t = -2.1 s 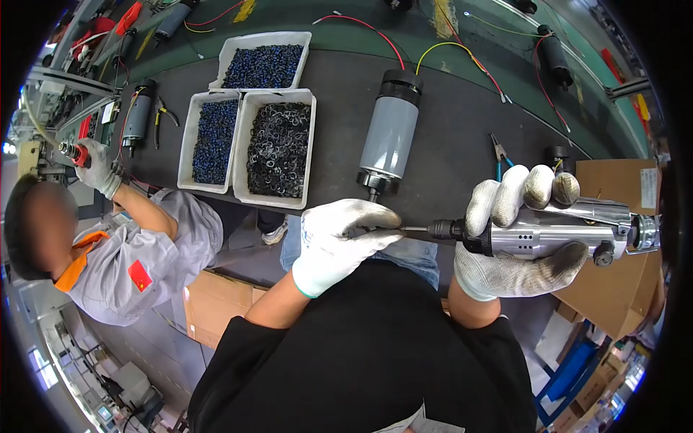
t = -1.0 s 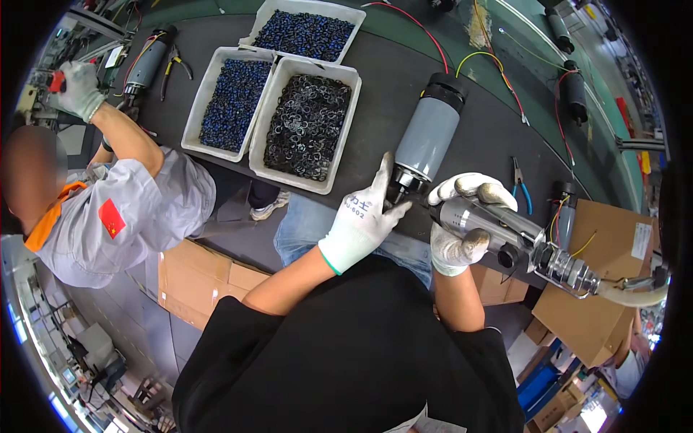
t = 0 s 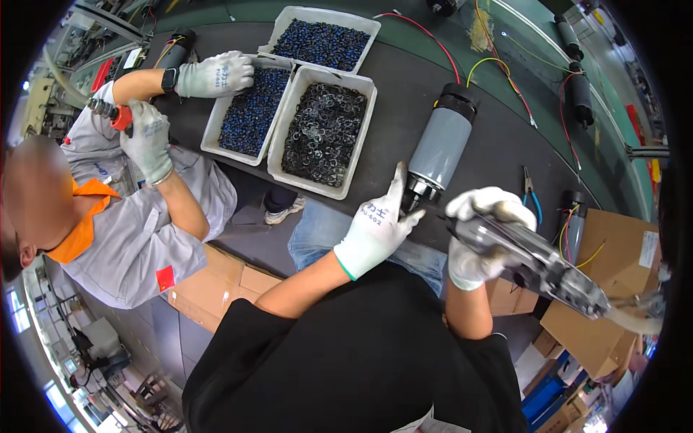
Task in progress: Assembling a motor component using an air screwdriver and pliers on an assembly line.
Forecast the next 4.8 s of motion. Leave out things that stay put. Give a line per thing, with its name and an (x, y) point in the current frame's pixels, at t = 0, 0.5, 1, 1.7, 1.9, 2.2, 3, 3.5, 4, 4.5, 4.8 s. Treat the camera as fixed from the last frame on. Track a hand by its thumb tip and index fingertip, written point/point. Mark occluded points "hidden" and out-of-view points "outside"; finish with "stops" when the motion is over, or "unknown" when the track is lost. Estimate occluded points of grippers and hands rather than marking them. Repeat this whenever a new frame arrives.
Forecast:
silver air screwdriver: (518, 249) (538, 208) (543, 205) (537, 141) stops
blue-handled pliers: (530, 191) (530, 191) (530, 191) (530, 191) (530, 191) (530, 191) (502, 216) (484, 225) (484, 220) (485, 220) (503, 231)
gray cylindrical motor with wires: (442, 144) (444, 143) (444, 143) (444, 143) (444, 143) (444, 143) (444, 143) (444, 143) (444, 143) (426, 132) (428, 136)
left hand: (419, 215)/(397, 160) (331, 178)/(328, 169) (326, 177)/(325, 167) (289, 123)/(296, 123) (365, 144)/(369, 146) (431, 179)/(431, 181) (461, 200)/(458, 205) (463, 203)/(458, 209) (466, 205)/(460, 211) (448, 119)/(437, 60) (470, 147)/(449, 57)
right hand: (497, 267)/(500, 204) (529, 191)/(533, 168) (527, 188)/(540, 174) (515, 151)/(539, 141) (470, 190)/(495, 174) (454, 191)/(462, 178) (498, 218)/(511, 219) (476, 237)/(493, 235) (477, 232)/(493, 230) (476, 233)/(490, 233) (490, 242)/(505, 238)

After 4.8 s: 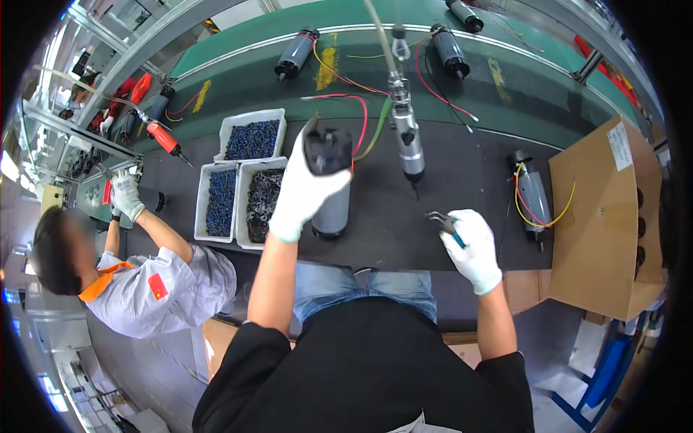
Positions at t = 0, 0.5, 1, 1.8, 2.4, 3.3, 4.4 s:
blue-handled pliers: (448, 225) (384, 201) (381, 199) (459, 190) (461, 204) (459, 195) (453, 182)
gray cylindrical motor with wires: (329, 182) (340, 217) (339, 218) (299, 129) (209, 87) (185, 95) (185, 95)
gray cylindrical motor with wires: (297, 53) (297, 53) (297, 53) (297, 53) (297, 53) (336, 71) (356, 179)
left hand: (354, 174)/(320, 119) (361, 240)/(314, 176) (358, 237)/(315, 177) (284, 98)/(300, 104) (259, 56)/(243, 50) (350, 60)/(328, 60) (362, 239)/(334, 206)
right hand: (440, 240)/(451, 230) (411, 225)/(411, 200) (408, 217)/(406, 194) (456, 202)/(465, 195) (461, 217)/(468, 203) (459, 204)/(468, 196) (398, 152)/(421, 124)

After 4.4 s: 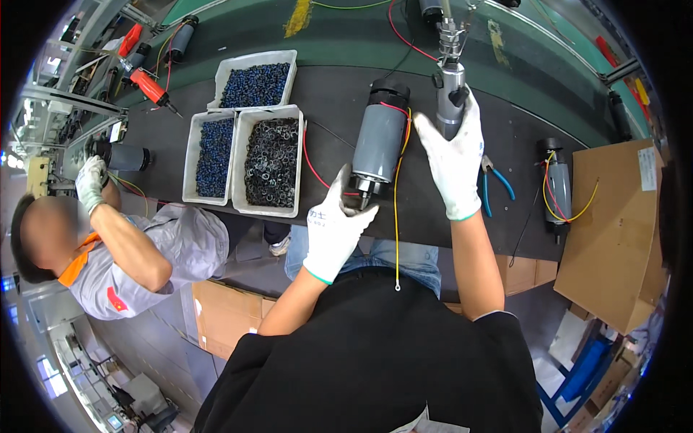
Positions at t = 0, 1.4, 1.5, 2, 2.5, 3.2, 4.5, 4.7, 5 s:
silver air screwdriver: (450, 95) (515, 120) (523, 119) (549, 151) (533, 146) (389, 178) (372, 186) (389, 176) (480, 195)
gray cylindrical motor with wires: (380, 139) (373, 131) (373, 131) (373, 131) (373, 131) (372, 138) (377, 138) (371, 139) (364, 140)
left hand: (374, 209)/(343, 168) (265, 81)/(262, 78) (285, 110)/(284, 98) (361, 219)/(341, 174) (374, 241)/(344, 194) (371, 212)/(338, 161) (374, 215)/(341, 166) (363, 216)/(334, 172) (201, 168)/(193, 163)
right hand: (429, 114)/(458, 87) (478, 110)/(482, 82) (516, 118)/(505, 75) (587, 216)/(579, 106) (578, 221)/(569, 109) (371, 189)/(389, 147) (375, 194)/(387, 160) (408, 189)/(412, 139) (517, 213)/(508, 147)

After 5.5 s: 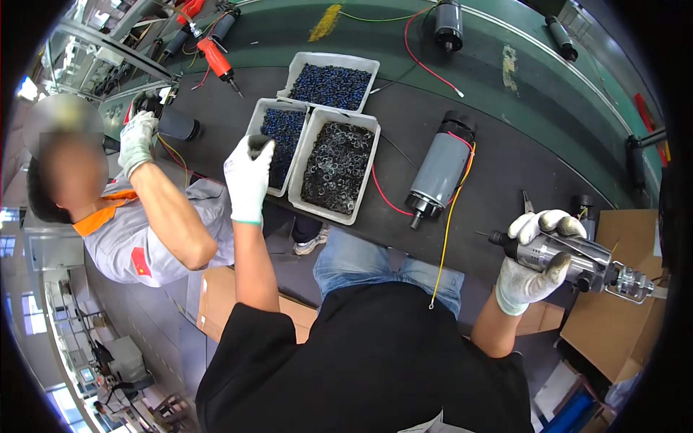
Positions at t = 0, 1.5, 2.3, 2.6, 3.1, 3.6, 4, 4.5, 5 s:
silver air screwdriver: (558, 258) (558, 261) (508, 234) (494, 237) (487, 232) (533, 224) (539, 192) (539, 183) (525, 166)
left hand: (275, 146)/(268, 142) (416, 230)/(405, 186) (421, 227)/(398, 188) (424, 229)/(399, 186) (425, 229)/(401, 186) (407, 233)/(403, 195) (332, 200)/(334, 190) (335, 193)/(335, 183) (323, 179)/(315, 168)
right hand: (559, 264)/(564, 212) (565, 294)/(564, 229) (490, 235)/(493, 194) (465, 237)/(477, 198) (455, 212)/(469, 188) (531, 204)/(537, 178) (528, 173)/(535, 162) (519, 168)/(528, 157) (500, 231)/(526, 209)

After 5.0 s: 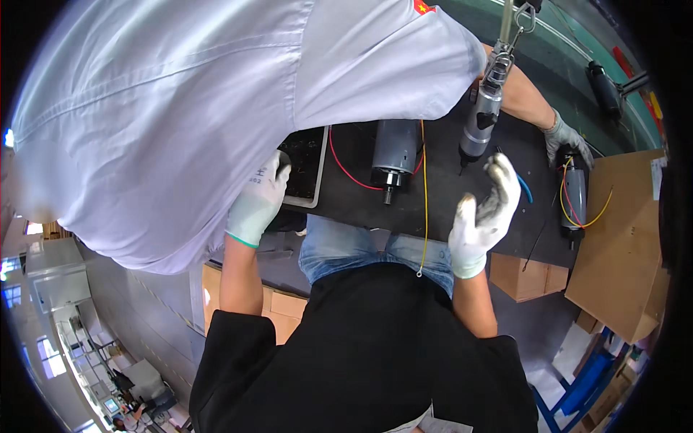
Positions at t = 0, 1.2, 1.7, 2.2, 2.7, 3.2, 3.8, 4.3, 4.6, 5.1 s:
blue-handled pliers: (520, 182) (520, 182) (520, 182) (520, 182) (513, 180) (512, 211) (487, 223) (484, 223) (481, 223) (486, 226)
left hand: (286, 166)/(278, 156) (288, 180)/(284, 172) (295, 180)/(293, 176) (311, 171)/(315, 169) (410, 219)/(407, 216) (445, 210)/(442, 216) (455, 210)/(454, 216) (454, 208)/(452, 213) (451, 207)/(448, 212) (446, 197)/(432, 177)
right hand: (474, 191)/(499, 164) (310, 182)/(308, 171) (312, 180)/(312, 168) (323, 175)/(326, 165) (499, 190)/(522, 181) (503, 219)/(513, 214) (478, 238)/(490, 227) stops

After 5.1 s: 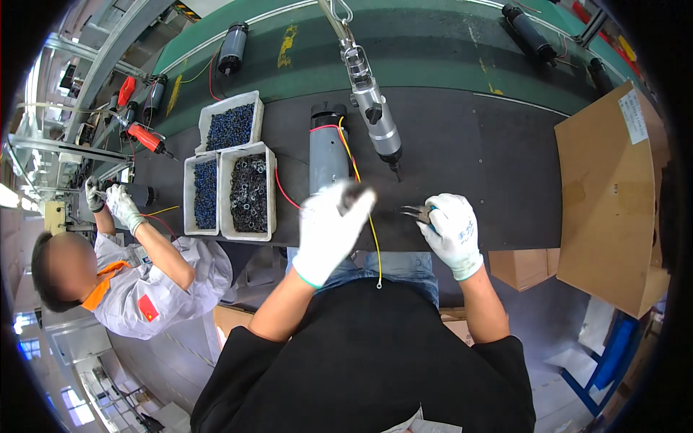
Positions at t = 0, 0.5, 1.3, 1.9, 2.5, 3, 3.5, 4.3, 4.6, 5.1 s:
blue-handled pliers: (424, 214) (431, 197) (340, 191) (346, 193) (350, 188) (357, 195) (327, 184) (351, 196) (354, 198) (358, 199)
gray cylindrical motor with wires: (329, 154) (308, 165) (329, 213) (332, 212) (339, 212) (341, 212) (333, 211) (330, 217) stops
left hand: (370, 197)/(355, 183) (314, 156)/(302, 129) (343, 234)/(292, 185) (344, 236)/(295, 184) (349, 232)/(303, 180) (351, 240)/(301, 180) (348, 237)/(299, 180) (342, 249)/(291, 184) (344, 250)/(292, 184) (344, 246)/(296, 189)
right hand: (423, 229)/(430, 217) (424, 208)/(435, 201) (377, 210)/(365, 188) (385, 202)/(379, 188) (388, 191)/(385, 183) (399, 219)/(394, 192) (338, 214)/(345, 193) (377, 220)/(367, 196) (379, 223)/(370, 199) (384, 222)/(372, 199)

